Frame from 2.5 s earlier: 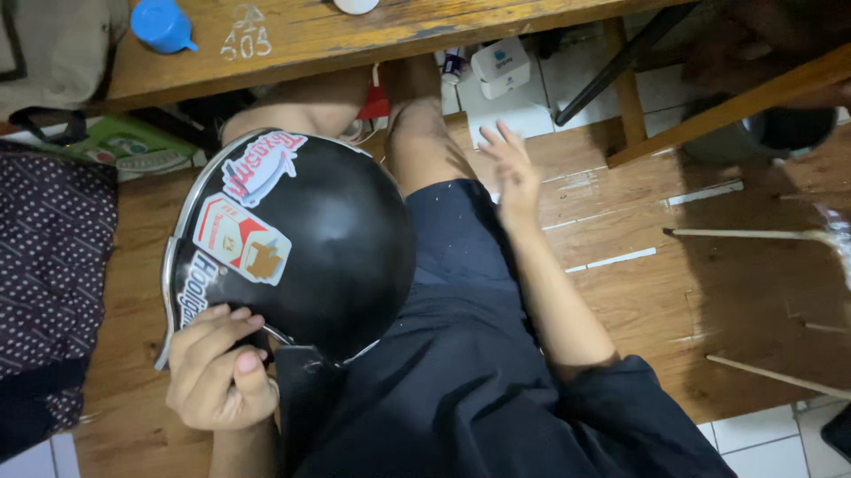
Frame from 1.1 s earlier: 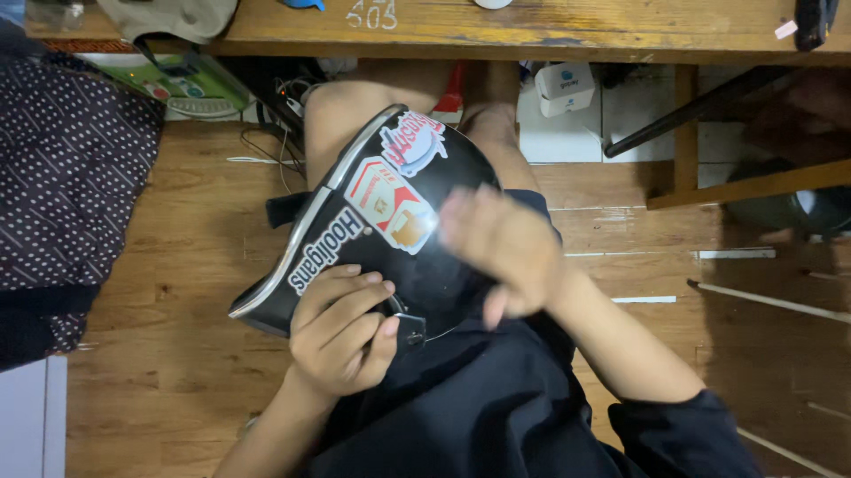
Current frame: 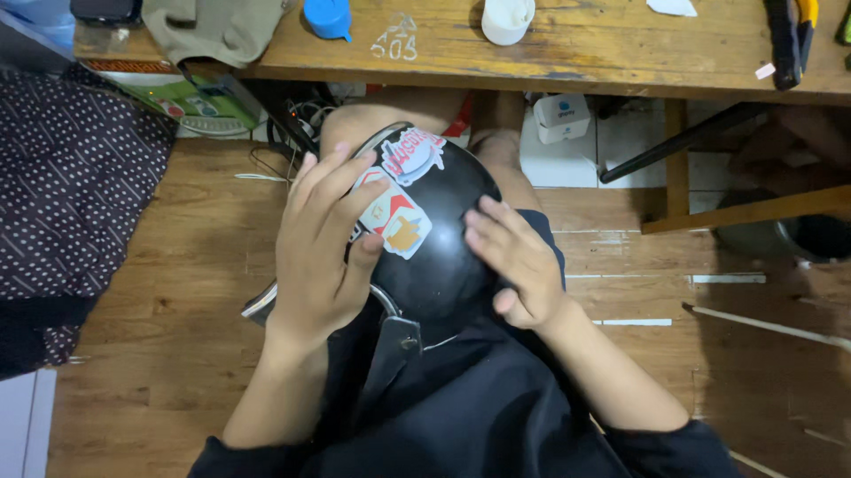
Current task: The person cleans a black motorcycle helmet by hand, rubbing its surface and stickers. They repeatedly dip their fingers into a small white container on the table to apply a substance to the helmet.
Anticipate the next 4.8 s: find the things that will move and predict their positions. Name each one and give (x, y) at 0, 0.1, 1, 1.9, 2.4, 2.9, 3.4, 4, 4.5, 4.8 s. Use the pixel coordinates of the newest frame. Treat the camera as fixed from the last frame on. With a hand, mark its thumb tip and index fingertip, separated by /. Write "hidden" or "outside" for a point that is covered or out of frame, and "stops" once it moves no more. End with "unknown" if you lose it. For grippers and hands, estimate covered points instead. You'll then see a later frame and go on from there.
black motorcycle helmet with stickers: (396, 236) (398, 235) (406, 232) (411, 227) (429, 231) (433, 230) (430, 234) (433, 235) (436, 236) (437, 244)
left hand: (375, 245)/(388, 193) (368, 266)/(394, 187) (361, 296)/(407, 178) (347, 305)/(382, 175) (325, 317)/(366, 181) (318, 315)/(365, 181) (329, 314)/(369, 187) (337, 310)/(367, 186) (395, 269)/(375, 163) (402, 188)/(368, 151)
right hand: (509, 312)/(471, 242) (488, 385)/(449, 286) (455, 388)/(433, 300) (415, 369)/(406, 278) (500, 190)/(496, 191) (509, 255)/(461, 210) (498, 303)/(462, 256) (523, 251)/(475, 170) (453, 364)/(413, 263) (519, 275)/(507, 186)

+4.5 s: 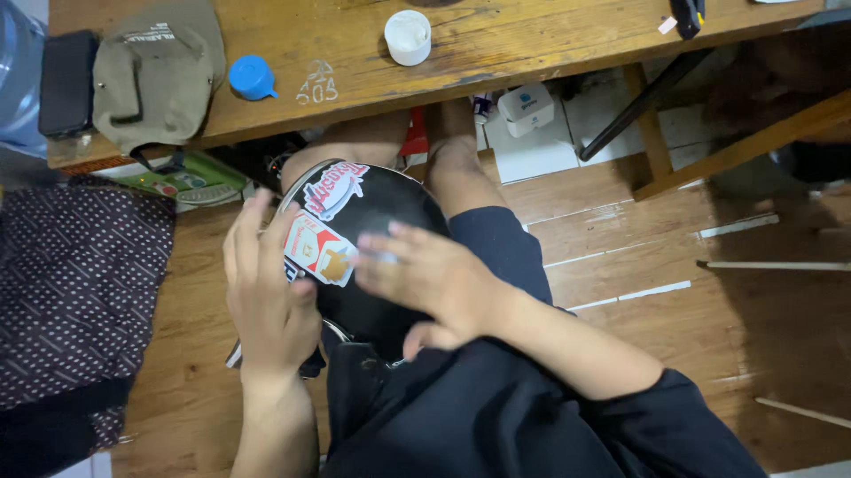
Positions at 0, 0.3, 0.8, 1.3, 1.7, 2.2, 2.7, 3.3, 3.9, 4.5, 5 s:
black motorcycle helmet with stickers: (362, 260) (372, 267) (381, 341) (363, 286) (371, 239) (359, 241) (370, 250) (375, 227) (408, 223) (370, 260) (394, 216)
left hand: (312, 299)/(294, 208) (327, 224)/(293, 198) outside/(196, 454) (299, 349)/(264, 338) (362, 285)/(366, 241) (321, 273)/(326, 248) (347, 268)/(357, 255) (330, 206)/(309, 188) (347, 227)/(308, 200) (295, 335)/(236, 296) (353, 292)/(308, 254)
right hand: (405, 373)/(354, 288) (449, 278)/(426, 199) outside/(452, 442) (448, 386)/(444, 341) (451, 303)/(462, 289) (439, 296)/(426, 214) (435, 351)/(398, 322) (427, 350)/(404, 329) (487, 267)/(489, 179) (413, 262)/(411, 180) (393, 230)/(388, 133)

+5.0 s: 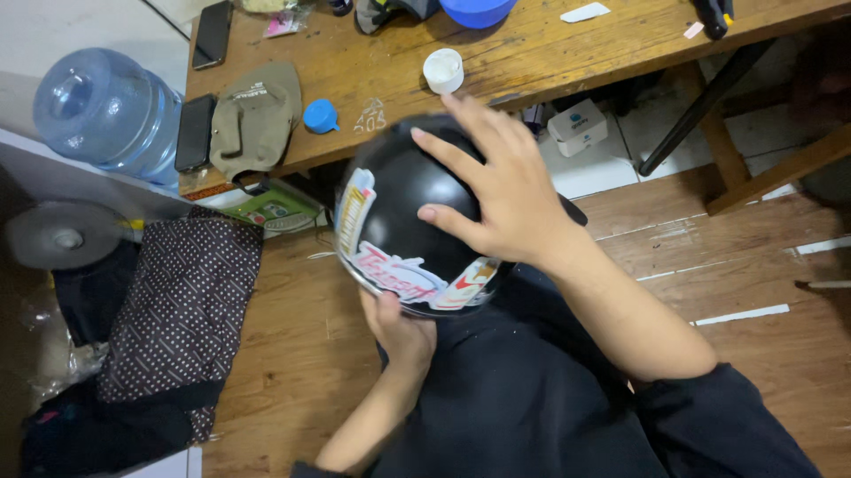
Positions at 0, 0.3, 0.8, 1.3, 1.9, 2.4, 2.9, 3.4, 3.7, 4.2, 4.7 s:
black motorcycle helmet with stickers: (428, 215) (441, 220) (452, 252) (465, 258) (454, 269) (444, 280) (466, 283) (462, 278) (441, 260) (391, 189) (416, 238)
left hand: (397, 286)/(362, 256) (423, 341)/(424, 319) (366, 263)/(399, 181) (418, 260)/(424, 198) (397, 301)/(384, 236) (377, 317)/(369, 270) (416, 330)/(404, 276) (400, 302)/(419, 264) (399, 216)/(435, 172) (350, 160)/(390, 134) (338, 226)/(400, 181)
right hand: (421, 219)/(415, 141) (451, 216)/(436, 162) (543, 242)/(524, 185) (497, 339)/(488, 274) (519, 314)/(501, 261) (499, 316)/(492, 247) (473, 384)/(445, 312) (526, 330)/(496, 259) (537, 374)/(514, 374) unknown

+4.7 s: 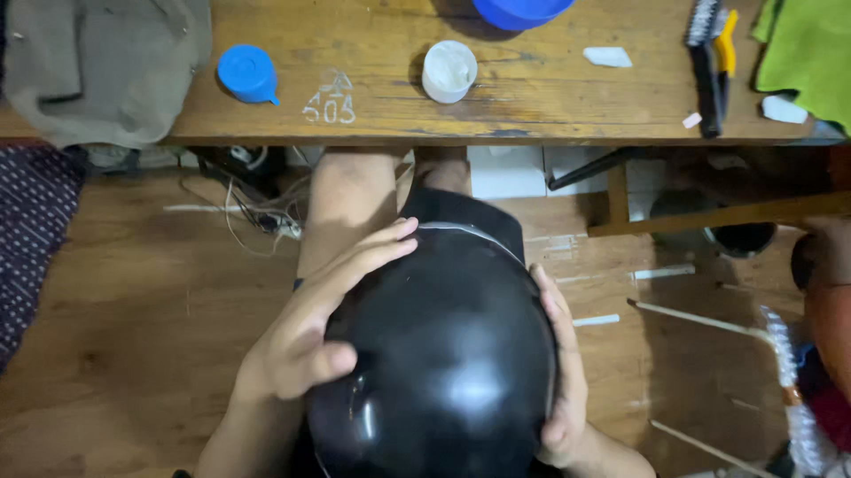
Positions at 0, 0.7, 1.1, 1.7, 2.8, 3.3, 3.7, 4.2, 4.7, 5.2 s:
black motorcycle helmet with stickers: (432, 348) (492, 316) (487, 312) (494, 309) (504, 316) (492, 317) (494, 311) (478, 319) (481, 308) (478, 293)
left hand: (350, 361)/(414, 256) (428, 397)/(448, 319) (416, 387)/(436, 319) (431, 414)/(414, 295) (450, 392)/(446, 315) (456, 391)/(450, 308) (464, 363)/(464, 296) (444, 351)/(466, 297) (425, 386)/(415, 304) (424, 388)/(416, 309)
right hand: (559, 442)/(548, 308) (483, 451)/(474, 409) (491, 438)/(520, 373) (487, 450)/(475, 418) (545, 382)/(553, 296) (509, 414)/(523, 333) (531, 367)/(512, 363) (511, 394)/(500, 355) (556, 389)/(573, 311) (539, 402)/(550, 335)

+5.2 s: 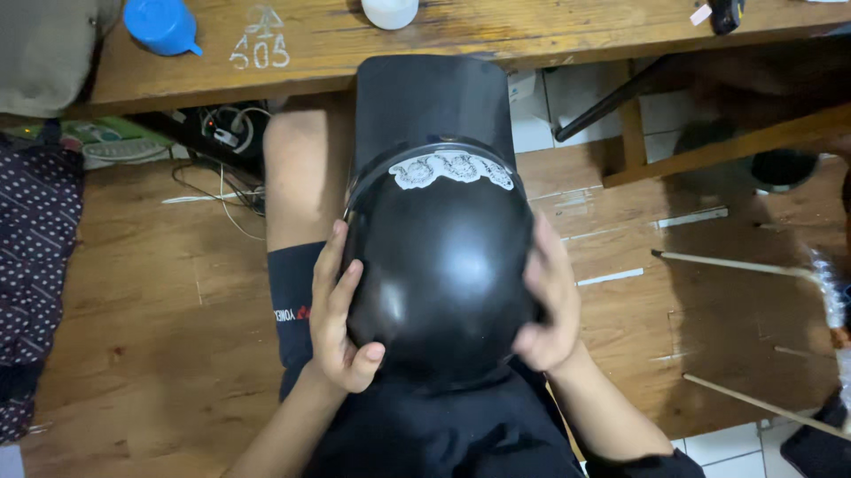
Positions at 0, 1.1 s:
right hand: (517, 360)/(525, 286) (525, 301)/(549, 297)

